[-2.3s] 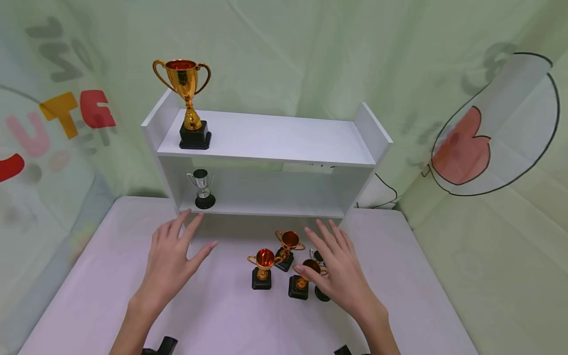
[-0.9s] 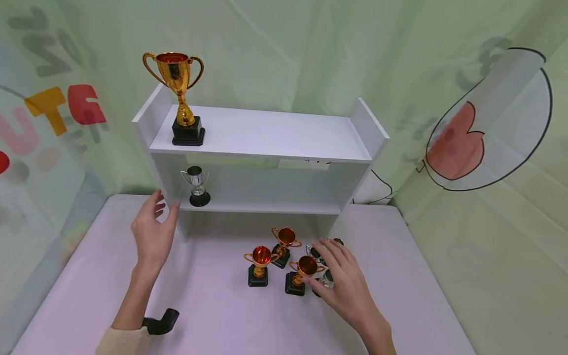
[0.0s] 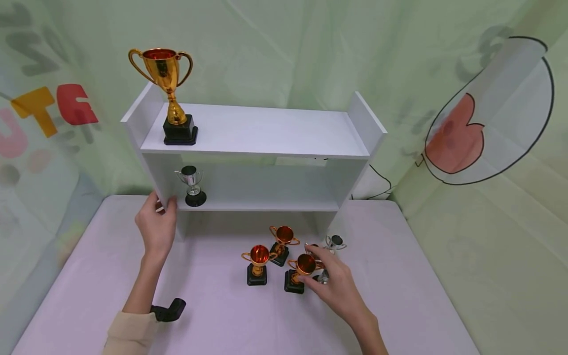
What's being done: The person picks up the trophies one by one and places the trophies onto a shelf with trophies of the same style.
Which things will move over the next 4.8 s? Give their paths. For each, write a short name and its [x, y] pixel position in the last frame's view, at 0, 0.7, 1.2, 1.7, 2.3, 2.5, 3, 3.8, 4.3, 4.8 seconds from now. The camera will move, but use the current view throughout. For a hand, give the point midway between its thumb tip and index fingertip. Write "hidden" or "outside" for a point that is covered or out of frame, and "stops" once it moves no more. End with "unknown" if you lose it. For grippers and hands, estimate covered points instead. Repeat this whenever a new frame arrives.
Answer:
gold trophy with black base: [300, 273] [300, 273] [300, 274] [303, 279] [305, 285] [307, 284] [306, 275] [294, 233] [286, 208] [282, 184]
right hand: [315, 263] [315, 264] [315, 266] [318, 269] [322, 274] [323, 272] [324, 265] [314, 219] [306, 191] [301, 161]

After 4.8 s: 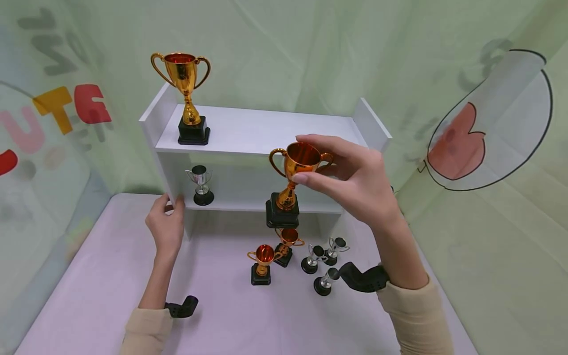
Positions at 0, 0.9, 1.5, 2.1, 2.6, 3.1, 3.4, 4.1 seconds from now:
gold trophy with black base: [293, 182] [269, 142] [258, 114] [251, 108] [249, 105] stops
right hand: [311, 162] [284, 112] [269, 81] [263, 76] [259, 74] [261, 72] [268, 77] [293, 92]

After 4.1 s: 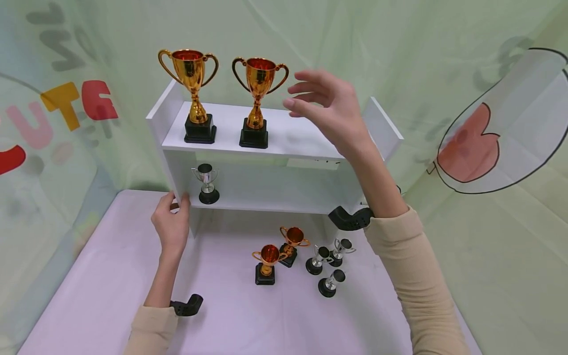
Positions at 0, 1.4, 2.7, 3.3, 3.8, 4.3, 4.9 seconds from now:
right hand: [302, 90] [332, 154] [305, 222] [290, 246] [286, 250] [284, 252] [280, 254]

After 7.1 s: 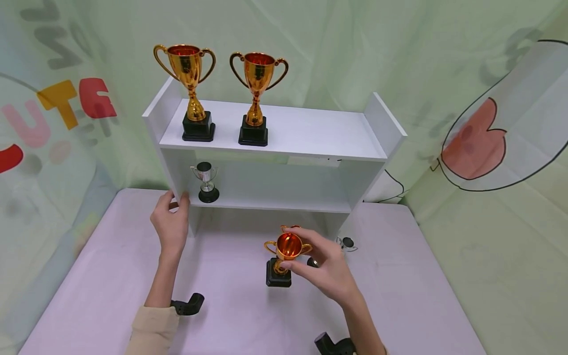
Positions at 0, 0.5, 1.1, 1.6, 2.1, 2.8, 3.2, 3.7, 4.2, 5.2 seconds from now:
gold trophy with black base: [283, 260] [289, 256] [290, 248] [297, 232] [303, 215] [312, 194] [316, 177] [317, 152] [318, 125] [313, 103]
right hand: [298, 249] [304, 246] [307, 236] [315, 219] [321, 201] [331, 179] [337, 158] [336, 128] [337, 97] [330, 74]

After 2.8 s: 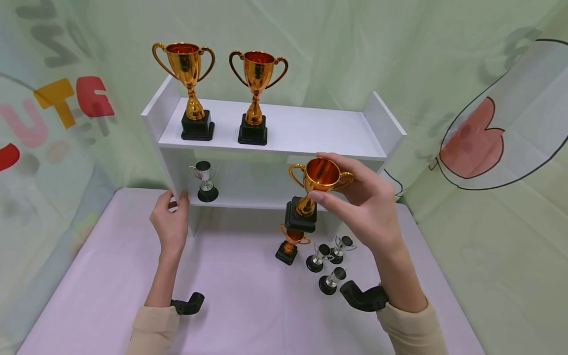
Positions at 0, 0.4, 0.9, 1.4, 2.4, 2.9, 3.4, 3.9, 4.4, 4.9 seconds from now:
gold trophy with black base: [311, 193] [316, 176] [317, 151] [318, 124] [313, 103] stops
right hand: [331, 178] [337, 157] [336, 127] [338, 96] [330, 73] [332, 82] [334, 88] [337, 99] [343, 112] [347, 133]

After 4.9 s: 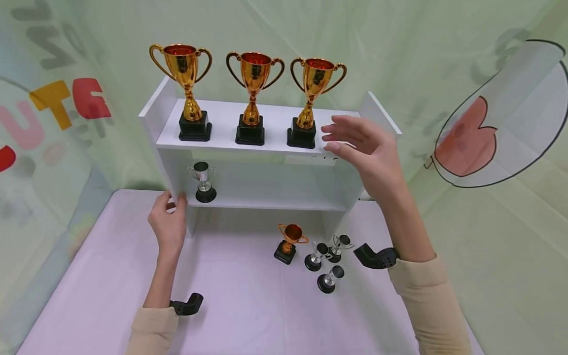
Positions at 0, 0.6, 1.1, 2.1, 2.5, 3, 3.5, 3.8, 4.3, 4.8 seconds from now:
right hand: [343, 133] [342, 174] [335, 211] [315, 235] [312, 236] [307, 234] [305, 234] [305, 234] [307, 235] [312, 237]

